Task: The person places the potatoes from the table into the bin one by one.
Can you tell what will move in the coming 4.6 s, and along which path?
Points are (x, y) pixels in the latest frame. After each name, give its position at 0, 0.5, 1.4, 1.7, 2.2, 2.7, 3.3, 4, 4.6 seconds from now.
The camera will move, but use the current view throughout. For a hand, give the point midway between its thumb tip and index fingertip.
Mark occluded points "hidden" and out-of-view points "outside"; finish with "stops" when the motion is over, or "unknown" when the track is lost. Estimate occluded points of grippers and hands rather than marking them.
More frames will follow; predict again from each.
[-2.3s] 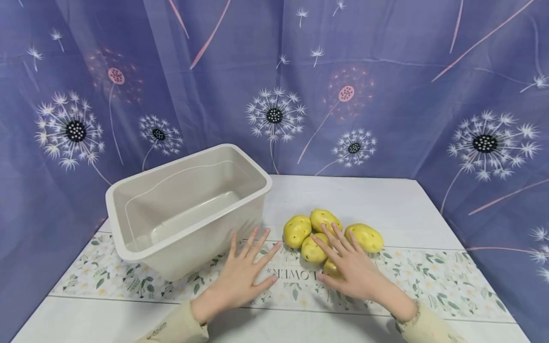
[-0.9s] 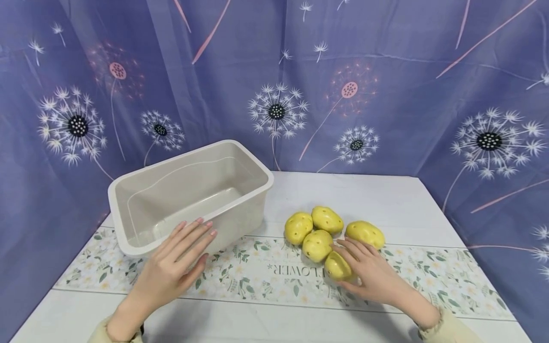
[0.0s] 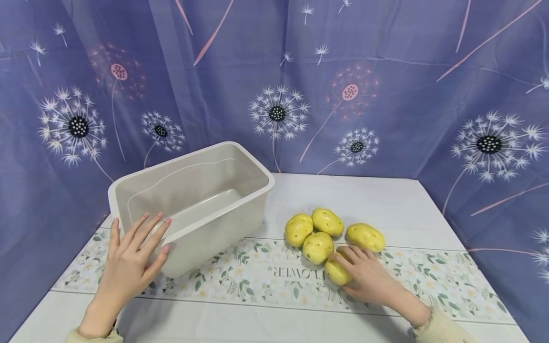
yellow potato: (341, 269) (343, 271) (308, 229) (293, 214) (266, 189) (243, 176) (238, 175) (197, 209) (197, 209)
right hand: (337, 273) (338, 275) (304, 231) (289, 216) (262, 192) (240, 178) (236, 174) (268, 173) (297, 192)

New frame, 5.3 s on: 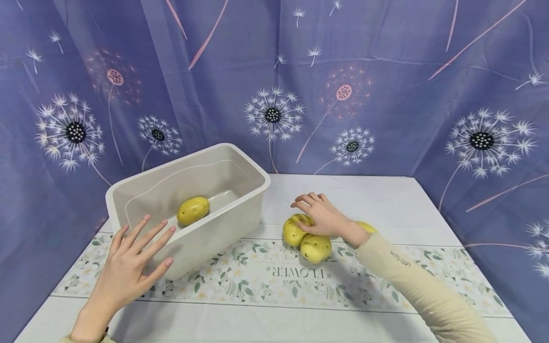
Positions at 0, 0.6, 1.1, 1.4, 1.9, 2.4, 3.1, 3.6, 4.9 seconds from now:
yellow potato: (297, 230) (297, 230) (294, 231) (293, 231) (294, 226) (295, 214) (294, 188) (279, 174) (234, 170)
right hand: (296, 215) (293, 226) (289, 233) (288, 234) (290, 229) (291, 218) (288, 191) (275, 177) (229, 172)

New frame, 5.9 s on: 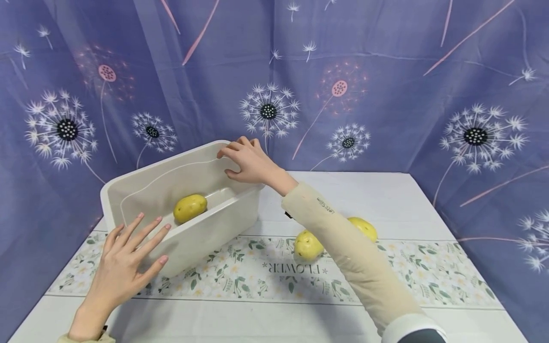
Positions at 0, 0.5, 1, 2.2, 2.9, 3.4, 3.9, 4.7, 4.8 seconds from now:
yellow potato: (309, 245) (309, 245) (309, 245) (309, 245) (309, 245) (309, 246) (309, 247) (303, 238) (300, 235)
right hand: (224, 164) (247, 173) (268, 187) (302, 220) (310, 239) (308, 249) (307, 250) (300, 241) (299, 239)

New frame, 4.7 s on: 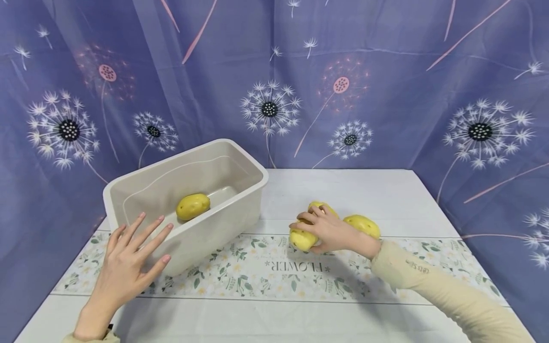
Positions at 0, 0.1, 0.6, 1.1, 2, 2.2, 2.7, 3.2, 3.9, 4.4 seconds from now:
yellow potato: (305, 236) (302, 234) (290, 216) (267, 194) (228, 164) (225, 163) (221, 164) (212, 193) stops
right hand: (302, 240) (301, 238) (288, 221) (265, 198) (227, 165) (224, 163) (220, 164) (235, 163) (263, 185) (283, 198)

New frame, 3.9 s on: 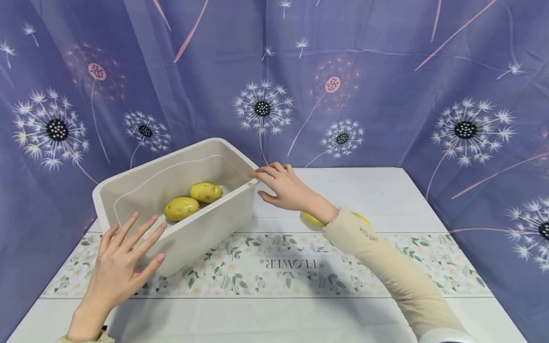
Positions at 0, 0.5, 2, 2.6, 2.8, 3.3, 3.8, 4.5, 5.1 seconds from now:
yellow potato: (314, 217) (314, 217) (314, 212) (313, 211) (311, 207) (305, 190) (288, 174) (245, 159) (219, 156)
right hand: (257, 184) (277, 196) (309, 211) (308, 211) (308, 206) (301, 192) (283, 176) (241, 161) (217, 158)

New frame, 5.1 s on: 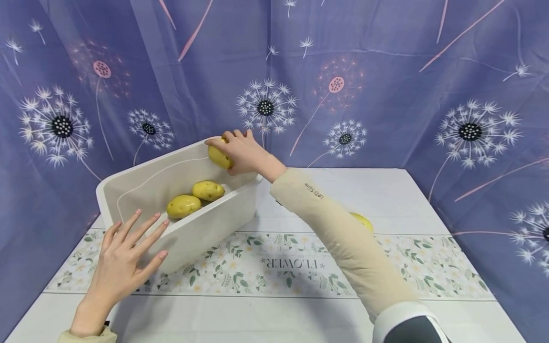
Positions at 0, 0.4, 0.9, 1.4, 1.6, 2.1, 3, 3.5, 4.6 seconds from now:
yellow potato: (222, 155) (225, 178) (235, 189) stops
yellow potato: (360, 224) (360, 224) (360, 224) (360, 224) (360, 224) (360, 224) (360, 224) (353, 227) (348, 226)
right hand: (220, 157) (215, 153) (235, 156) (264, 167) (274, 174) (302, 190) (346, 221) (347, 226) (345, 226)

